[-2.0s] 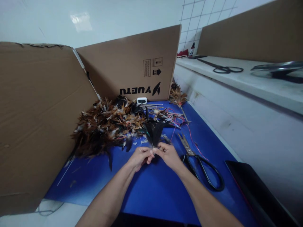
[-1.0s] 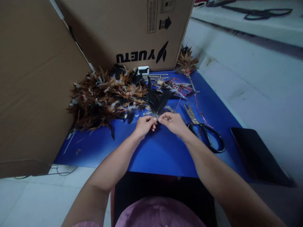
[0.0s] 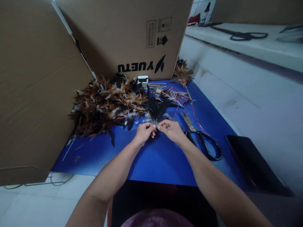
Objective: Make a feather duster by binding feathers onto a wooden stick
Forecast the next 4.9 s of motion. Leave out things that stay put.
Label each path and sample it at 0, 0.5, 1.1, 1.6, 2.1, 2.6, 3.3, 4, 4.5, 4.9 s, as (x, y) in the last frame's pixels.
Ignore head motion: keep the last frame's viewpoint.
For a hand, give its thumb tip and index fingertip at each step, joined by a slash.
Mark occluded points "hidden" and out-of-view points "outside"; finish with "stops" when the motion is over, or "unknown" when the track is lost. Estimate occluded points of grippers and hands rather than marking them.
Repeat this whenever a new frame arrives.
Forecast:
black feather bundle: (157, 110) (158, 111) (166, 112) (164, 114) (162, 114) (162, 113) (160, 117) (161, 117) stops
white string: (156, 127) (156, 127) (158, 127) (158, 130) (158, 130) (160, 130) (161, 131) (162, 129) stops
left hand: (156, 126)/(156, 130) (157, 126)/(156, 131) (156, 129)/(160, 131) (156, 131)/(159, 134) (157, 128)/(155, 130) (158, 127)/(158, 130) (160, 129)/(159, 133) (161, 129)/(156, 128) (160, 127)/(154, 125) (164, 130)/(158, 124)
right hand: (158, 127)/(159, 128) (157, 126)/(159, 129) (158, 125)/(165, 131) (159, 127)/(166, 131) (159, 128)/(164, 130) (160, 128)/(165, 131) (164, 129)/(165, 131) (165, 125)/(168, 128) (166, 121)/(166, 125) (168, 119)/(169, 124)

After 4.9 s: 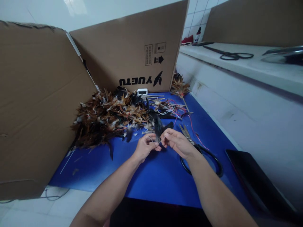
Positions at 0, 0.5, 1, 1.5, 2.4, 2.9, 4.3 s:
black feather bundle: (159, 128) (153, 125) (144, 119) (148, 118) stops
white string: (160, 142) (159, 143) (171, 140) (164, 132) stops
left hand: (161, 143)/(155, 137) (158, 141)/(156, 142) (149, 133)/(149, 135) (151, 131)/(150, 134) (149, 129)/(149, 133) (148, 129)/(149, 134) (147, 128)/(148, 133)
right hand: (165, 134)/(166, 138) (161, 136)/(164, 139) (174, 126)/(177, 130) (175, 112)/(172, 113) (175, 106)/(177, 110) (181, 106)/(182, 109) (174, 106)/(173, 107)

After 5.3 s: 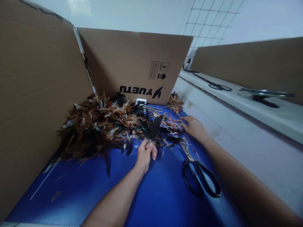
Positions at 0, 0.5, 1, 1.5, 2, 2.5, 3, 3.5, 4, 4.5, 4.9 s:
black feather bundle: (153, 129) (160, 132) (169, 134) (164, 131) (156, 127) stops
red string: hidden hidden hidden hidden (185, 127) (179, 123) (179, 119) (188, 118) (193, 119) (196, 120) (196, 125)
left hand: (153, 142)/(153, 146) (158, 146)/(154, 145) (163, 149)/(163, 155) (162, 148)/(163, 153) (159, 144)/(158, 149) (156, 143)/(157, 147) stops
right hand: (182, 123)/(179, 121) (157, 145)/(162, 149) (162, 145)/(167, 150) (159, 142)/(164, 147) (166, 129)/(166, 131) (176, 122)/(176, 123) (178, 117)/(179, 119) (190, 112)/(193, 111) (200, 106)/(203, 105) (199, 111)/(202, 110) (201, 114)/(204, 112)

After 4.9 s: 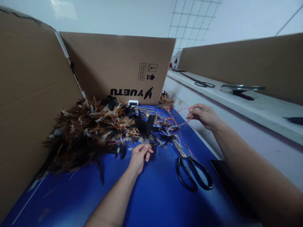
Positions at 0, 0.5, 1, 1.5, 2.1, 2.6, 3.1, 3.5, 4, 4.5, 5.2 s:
red string: (182, 123) (177, 128) (178, 132) (180, 136) stops
white string: hidden hidden hidden (168, 121) (174, 124) (170, 131) (168, 129) (166, 131) (166, 136) (164, 136) (158, 149)
right hand: (189, 111)/(190, 110) (175, 126)/(174, 122) (158, 125)/(159, 124) (165, 118)/(167, 120) (173, 118)/(173, 120) (170, 125)/(172, 125) (170, 129)/(170, 125) (167, 132)/(168, 130) (169, 134)/(166, 136) (167, 135)/(165, 137) (163, 147)/(162, 148)

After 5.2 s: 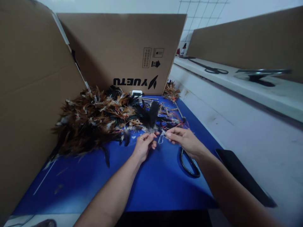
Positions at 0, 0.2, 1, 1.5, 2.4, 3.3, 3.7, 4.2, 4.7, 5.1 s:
black feather bundle: (149, 117) (152, 118) (155, 120) (153, 120) (159, 124) stops
white string: (162, 136) (160, 138) (160, 139) (160, 141) (161, 144) (163, 147) stops
left hand: (154, 134)/(156, 138) (156, 135)/(158, 139) (157, 137)/(159, 141) (157, 137)/(158, 141) (160, 141)/(161, 146) (161, 143)/(161, 148) stops
right hand: (166, 134)/(166, 135) (162, 136)/(162, 136) (161, 137)/(161, 138) (162, 139)/(162, 139) (163, 143)/(160, 143) (163, 144)/(163, 145) (163, 145)/(160, 146) (164, 143)/(162, 143) (164, 143)/(164, 146) (164, 144)/(165, 145)

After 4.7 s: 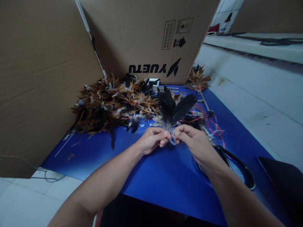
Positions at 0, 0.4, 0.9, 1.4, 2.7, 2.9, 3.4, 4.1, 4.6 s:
right hand: (174, 132)/(174, 136) (175, 134)/(176, 135) (174, 136)/(173, 135) (174, 136)/(171, 135) (174, 137)/(174, 139) (174, 137)/(175, 139) (174, 138)/(176, 140) (173, 140)/(176, 141) (171, 138)/(173, 137)

